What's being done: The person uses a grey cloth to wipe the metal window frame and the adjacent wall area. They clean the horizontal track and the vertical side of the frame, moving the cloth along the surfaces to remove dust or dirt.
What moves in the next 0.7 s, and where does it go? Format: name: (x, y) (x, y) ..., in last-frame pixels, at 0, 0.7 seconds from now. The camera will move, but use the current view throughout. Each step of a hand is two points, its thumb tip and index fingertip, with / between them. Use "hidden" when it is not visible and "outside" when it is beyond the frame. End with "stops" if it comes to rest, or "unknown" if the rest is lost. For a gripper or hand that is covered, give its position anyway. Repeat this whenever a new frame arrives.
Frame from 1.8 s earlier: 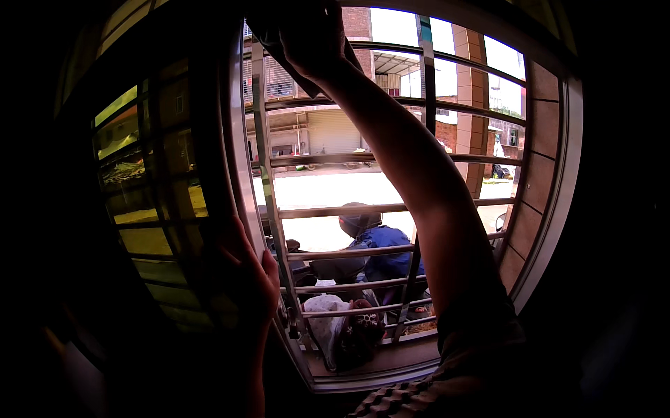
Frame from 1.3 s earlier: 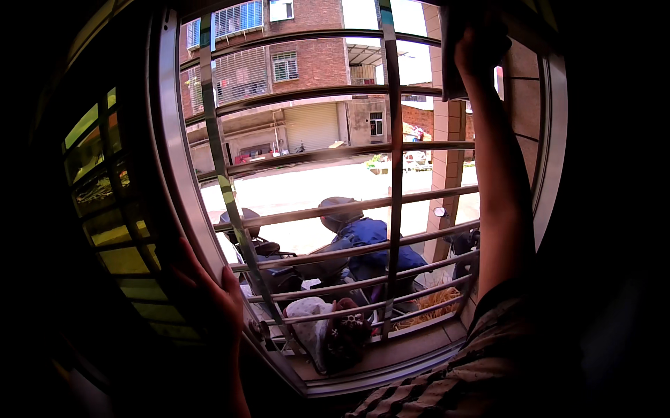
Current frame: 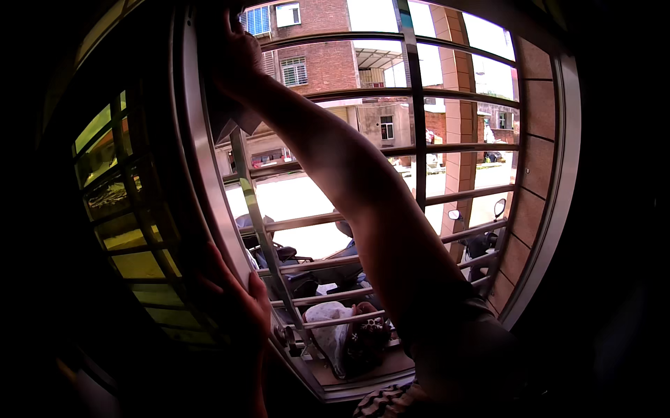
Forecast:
grey cloth: (226, 99) (507, 74)
left hand: (249, 276)/(208, 247) (213, 276)/(182, 251)
right hand: (211, 54)/(210, 16) (507, 51)/(514, 46)

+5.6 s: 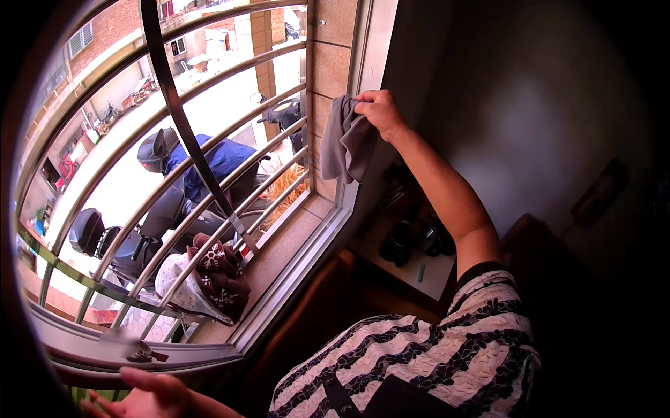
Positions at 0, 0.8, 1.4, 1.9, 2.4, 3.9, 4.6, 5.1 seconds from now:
grey cloth: (347, 138) (346, 51) (346, 119) (343, 115) hidden outside outside outside
left hand: (136, 354)/(115, 369) (339, 3)/outside (386, 111)/(379, 85) (379, 111)/(371, 85) unknown
right hand: (356, 106)/(353, 105) (420, 195)/(421, 185) (446, 260)/(448, 257) (434, 285)/(436, 281) (439, 289)/(441, 287) (427, 274)/(432, 272) (418, 275)/(422, 274) (423, 276)/(423, 278)

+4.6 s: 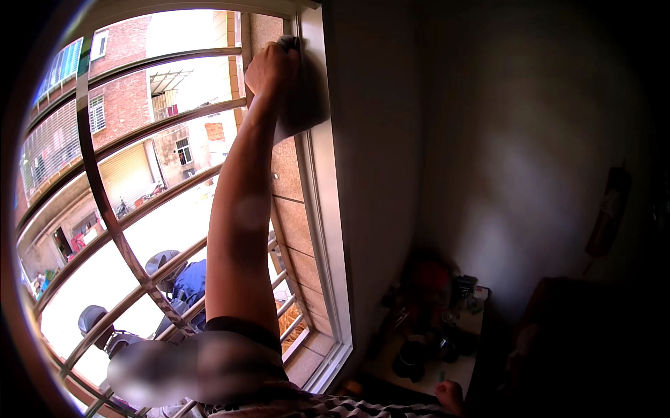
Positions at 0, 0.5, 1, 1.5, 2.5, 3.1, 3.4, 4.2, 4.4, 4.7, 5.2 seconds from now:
grey cloth: (301, 92) (300, 62) (226, 67) (240, 53) (333, 246) (317, 279) (310, 293) (333, 349) (300, 383) (323, 365) (318, 371)
left hand: (290, 51)/(279, 54) (281, 19)/(270, 25) outside/(201, 23) (185, 9)/(192, 21) (325, 233)/(312, 220) unknown
right hand: (433, 390)/(438, 388) (438, 391)/(439, 392) (441, 399)/(445, 398) (444, 385)/(448, 384) (424, 394)/(427, 390) outside/(441, 415) outside outside outside outside outside

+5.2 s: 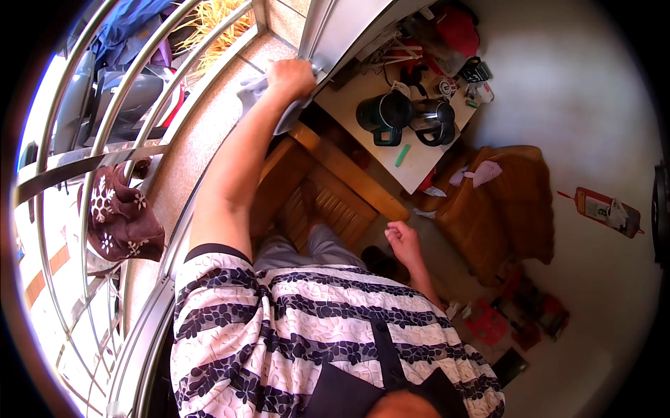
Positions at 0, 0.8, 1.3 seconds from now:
grey cloth: (267, 98) (261, 110) (256, 109)
left hand: (302, 80)/(295, 80) (303, 67)/(295, 64) (308, 66)/(298, 65)
right hand: (385, 232)/(388, 227) (376, 220)/(380, 214) (377, 221)/(381, 215)

